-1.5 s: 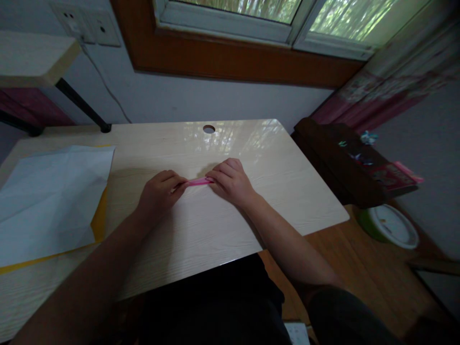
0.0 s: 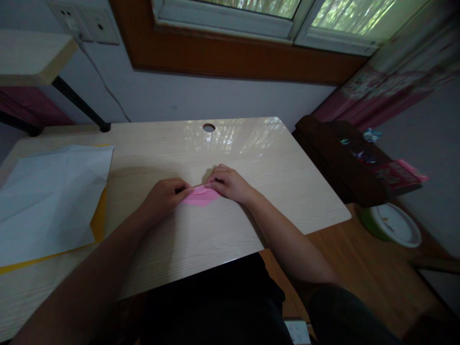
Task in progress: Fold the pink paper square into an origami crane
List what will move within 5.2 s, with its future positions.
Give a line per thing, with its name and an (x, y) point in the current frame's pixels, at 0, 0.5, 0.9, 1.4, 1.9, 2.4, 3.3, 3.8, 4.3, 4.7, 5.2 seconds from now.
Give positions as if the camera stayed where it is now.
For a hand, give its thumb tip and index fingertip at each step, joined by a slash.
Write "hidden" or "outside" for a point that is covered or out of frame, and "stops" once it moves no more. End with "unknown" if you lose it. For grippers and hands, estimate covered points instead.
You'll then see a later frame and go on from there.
pink folded origami paper: (201, 196) (204, 192) (204, 189) (203, 188) (203, 185) (203, 183) (201, 173) (212, 194) (208, 188) (204, 187) (203, 187)
left hand: (192, 190)/(192, 195) (190, 187)/(187, 194) (187, 184)/(178, 194) (176, 175)/(181, 185) (174, 178)/(176, 188) (176, 176)/(176, 182) (183, 182)/(186, 179) (196, 206)/(206, 194) (198, 201)/(207, 190) (196, 197)/(200, 190) (197, 196)/(198, 192)
right hand: (205, 185)/(207, 187) (209, 181)/(212, 183) (212, 178)/(213, 180) (214, 177)/(214, 180) (215, 175)/(214, 177) (214, 175)/(215, 176) (216, 176)/(216, 174) (218, 177)/(213, 181) (219, 174)/(215, 174) (213, 189)/(214, 188) (209, 190)/(209, 187)

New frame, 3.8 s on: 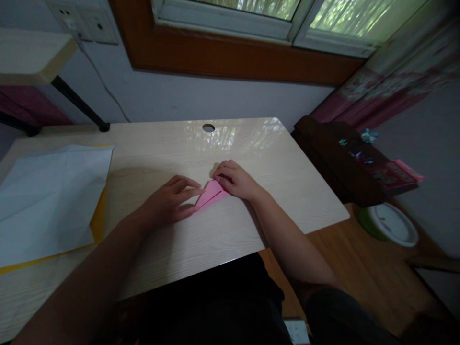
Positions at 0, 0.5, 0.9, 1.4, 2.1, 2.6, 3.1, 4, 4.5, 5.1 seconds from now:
pink folded origami paper: (211, 194) (208, 189) (204, 187) (203, 187) (203, 177) (199, 183) (191, 178) stops
left hand: (196, 206)/(206, 194) (197, 201)/(206, 190) (196, 197)/(200, 190) (196, 196)/(198, 192) (197, 200)/(202, 200) (186, 195)/(203, 192) (190, 194)/(199, 187) (184, 191)/(194, 182) (186, 189)/(192, 184) (187, 189)/(192, 185)
right hand: (217, 178)/(213, 181) (218, 175)/(214, 174) (212, 189)/(214, 188) (209, 190)/(209, 187) (210, 181)/(206, 182) (208, 187)/(202, 189) (210, 183)/(204, 181) (206, 185)/(202, 183) (205, 187)/(201, 185) (207, 183)/(205, 185)

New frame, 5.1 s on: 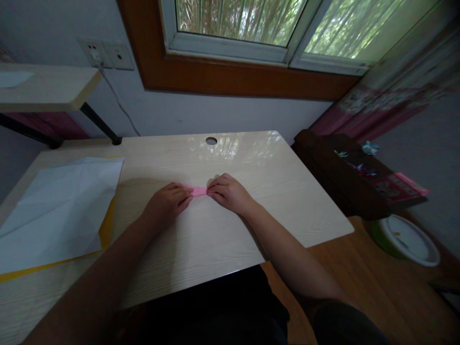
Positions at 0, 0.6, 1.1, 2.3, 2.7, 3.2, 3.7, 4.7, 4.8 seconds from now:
right hand: (209, 194)/(207, 195) (204, 197)/(204, 199) (203, 197)/(205, 200) (206, 201)/(203, 201) stops

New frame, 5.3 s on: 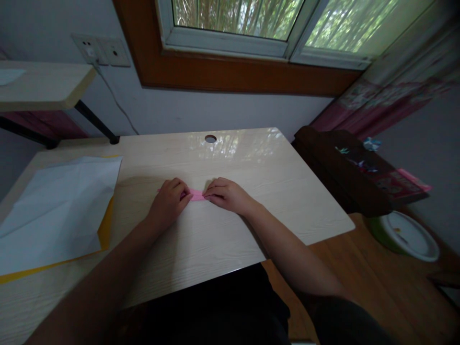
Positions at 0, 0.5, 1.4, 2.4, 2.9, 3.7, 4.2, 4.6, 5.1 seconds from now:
left hand: (190, 194)/(188, 196) (191, 195)/(189, 196) (189, 194)/(188, 195) (198, 198)/(197, 200) (196, 196)/(195, 197) (198, 199)/(203, 196) stops
right hand: (207, 198)/(204, 199) (214, 194)/(213, 197) (216, 197)/(216, 198) (212, 195)/(212, 196) (213, 192)/(212, 195) (213, 191)/(213, 193) (218, 187)/(221, 193) stops

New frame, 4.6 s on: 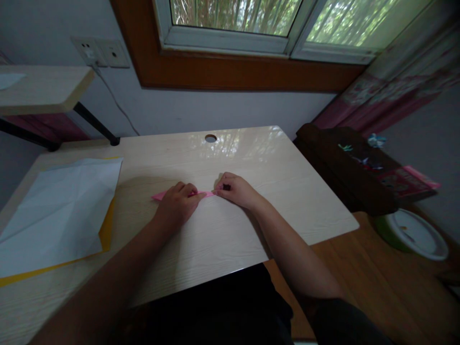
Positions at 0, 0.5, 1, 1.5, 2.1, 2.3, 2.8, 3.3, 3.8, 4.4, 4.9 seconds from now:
left hand: (198, 200)/(204, 196) (198, 199)/(205, 196) (198, 200)/(205, 196) (198, 200)/(205, 196) (197, 200)/(205, 196) (198, 199)/(206, 195) (195, 197)/(200, 193) (186, 194)/(185, 197) (186, 192)/(185, 195) (185, 193)/(184, 194) (184, 193)/(189, 192)
right hand: (216, 191)/(217, 193) (217, 190)/(219, 193) (218, 190)/(218, 193) (217, 190)/(217, 192) (218, 191)/(217, 193) (213, 192)/(211, 193) (210, 196)/(208, 197) (210, 196)/(208, 197) (209, 196)/(207, 196) (202, 201)/(195, 198) (205, 199)/(199, 197)

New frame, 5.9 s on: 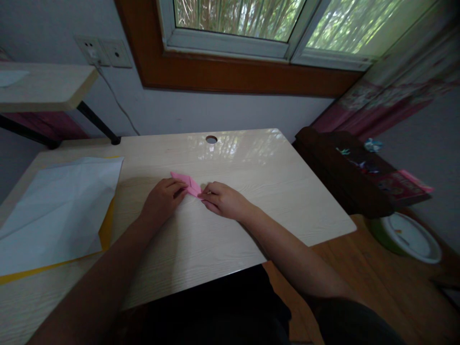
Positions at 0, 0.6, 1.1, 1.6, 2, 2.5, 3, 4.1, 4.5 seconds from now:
pink folded origami paper: (190, 185) (193, 181) (193, 181) (193, 180) (193, 180) (190, 181) (179, 180) (182, 180) (186, 186)
left hand: (186, 192)/(189, 189) (191, 199)/(199, 192) (193, 201)/(198, 189) (187, 196)/(189, 185) (181, 191)/(180, 180) (196, 204)/(201, 188) (186, 195)/(188, 183) (190, 199)/(196, 187) (192, 198)/(198, 188)
right hand: (204, 203)/(199, 199) (206, 199)/(201, 195) (206, 198)/(201, 196) (205, 199)/(200, 196) (206, 199)/(200, 195) (207, 199)/(200, 197) (216, 192)/(210, 192) (216, 194)/(211, 195) (209, 194)/(206, 190)

